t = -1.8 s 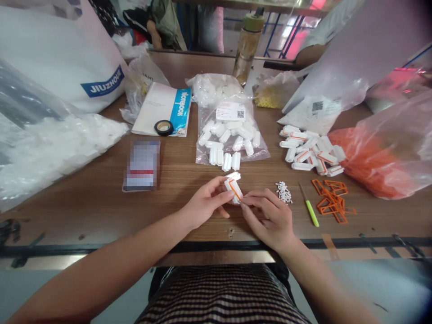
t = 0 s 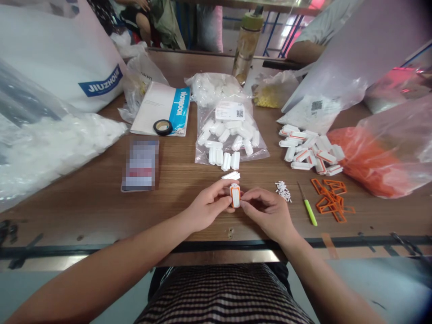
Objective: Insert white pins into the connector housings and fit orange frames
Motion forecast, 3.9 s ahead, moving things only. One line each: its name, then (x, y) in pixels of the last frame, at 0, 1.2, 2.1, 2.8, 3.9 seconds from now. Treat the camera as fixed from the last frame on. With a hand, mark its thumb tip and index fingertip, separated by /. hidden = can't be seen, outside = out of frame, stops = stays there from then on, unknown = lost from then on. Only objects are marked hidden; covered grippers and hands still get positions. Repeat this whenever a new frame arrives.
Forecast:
white connector housing with orange frame: (236, 196) (232, 195) (238, 208) (312, 153) hidden
white connector housing: (231, 176) (231, 176) (231, 176) (231, 176) (245, 212)
left hand: (235, 199)/(241, 185) (236, 205)/(240, 182) (236, 205)/(247, 192) (242, 210)/(246, 199) (239, 202)/(238, 206)
right hand: (242, 203)/(242, 203) (238, 203)/(235, 201) (241, 202)/(240, 207) (304, 157)/(308, 154) (303, 171)/(299, 171)

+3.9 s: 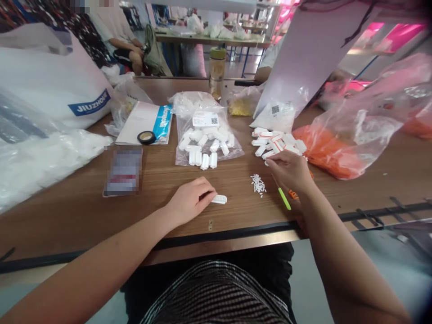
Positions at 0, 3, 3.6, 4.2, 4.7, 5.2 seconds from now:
handful of small white pins: hidden hidden (309, 77) (258, 179) (254, 182) (259, 182)
left hand: (215, 193)/(216, 198) (215, 202)/(218, 195) stops

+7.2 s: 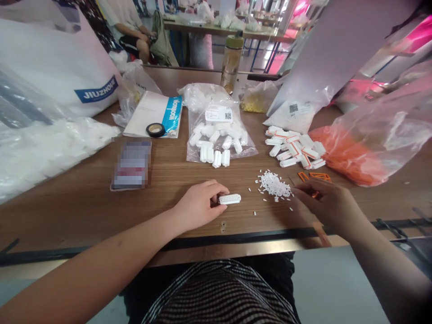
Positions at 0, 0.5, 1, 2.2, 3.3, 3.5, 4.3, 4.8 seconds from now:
right hand: (293, 192)/(294, 193) (232, 195)/(231, 200) (227, 197)/(228, 201) (270, 168)/(270, 170) (258, 169)/(260, 171) (229, 196)/(231, 200) (228, 205)/(222, 206) (266, 170)/(266, 172)

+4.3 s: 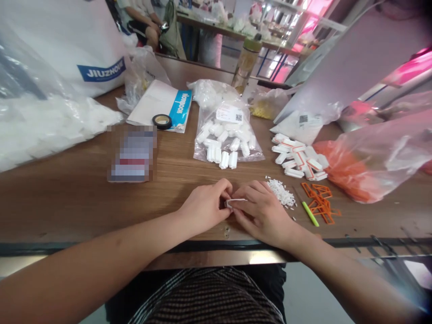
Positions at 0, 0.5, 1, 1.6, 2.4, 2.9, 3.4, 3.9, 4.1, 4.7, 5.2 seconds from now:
right hand: (237, 209)/(230, 210) (273, 176)/(272, 179) (275, 174)/(273, 176) (272, 174)/(273, 177) (236, 203)/(235, 208) (236, 210)/(230, 209) (270, 175)/(268, 179) (270, 173)/(272, 177) (273, 171)/(270, 175) (274, 176)/(270, 177) (273, 176)/(273, 179)

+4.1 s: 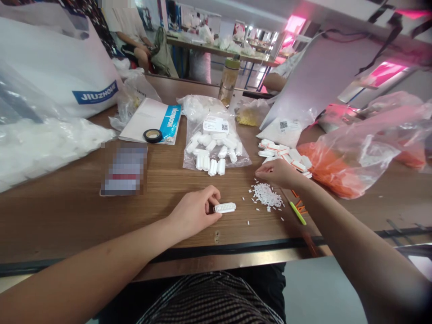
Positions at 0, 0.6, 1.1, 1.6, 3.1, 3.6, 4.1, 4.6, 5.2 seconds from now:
right hand: (258, 175)/(257, 178) (260, 179)/(257, 181) (259, 179)/(260, 182) (224, 205)/(226, 208) (256, 177)/(257, 181) (252, 179)/(250, 180) (232, 196)/(232, 201) (224, 207)/(224, 211) (226, 211)/(224, 214)

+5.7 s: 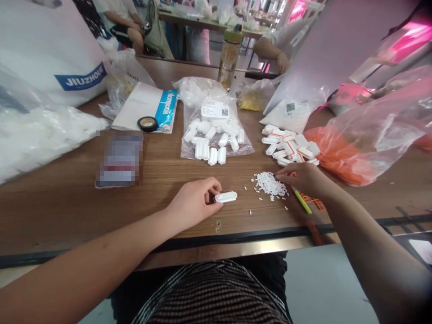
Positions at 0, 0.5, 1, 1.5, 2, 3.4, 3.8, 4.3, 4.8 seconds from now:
right hand: (278, 177)/(277, 178) (251, 184)/(251, 186) (225, 194)/(225, 198) (227, 201)/(223, 205) (283, 182)/(282, 183) (280, 171)/(277, 171) (279, 172)/(279, 173) (279, 173)/(279, 175) (268, 173)/(268, 176)

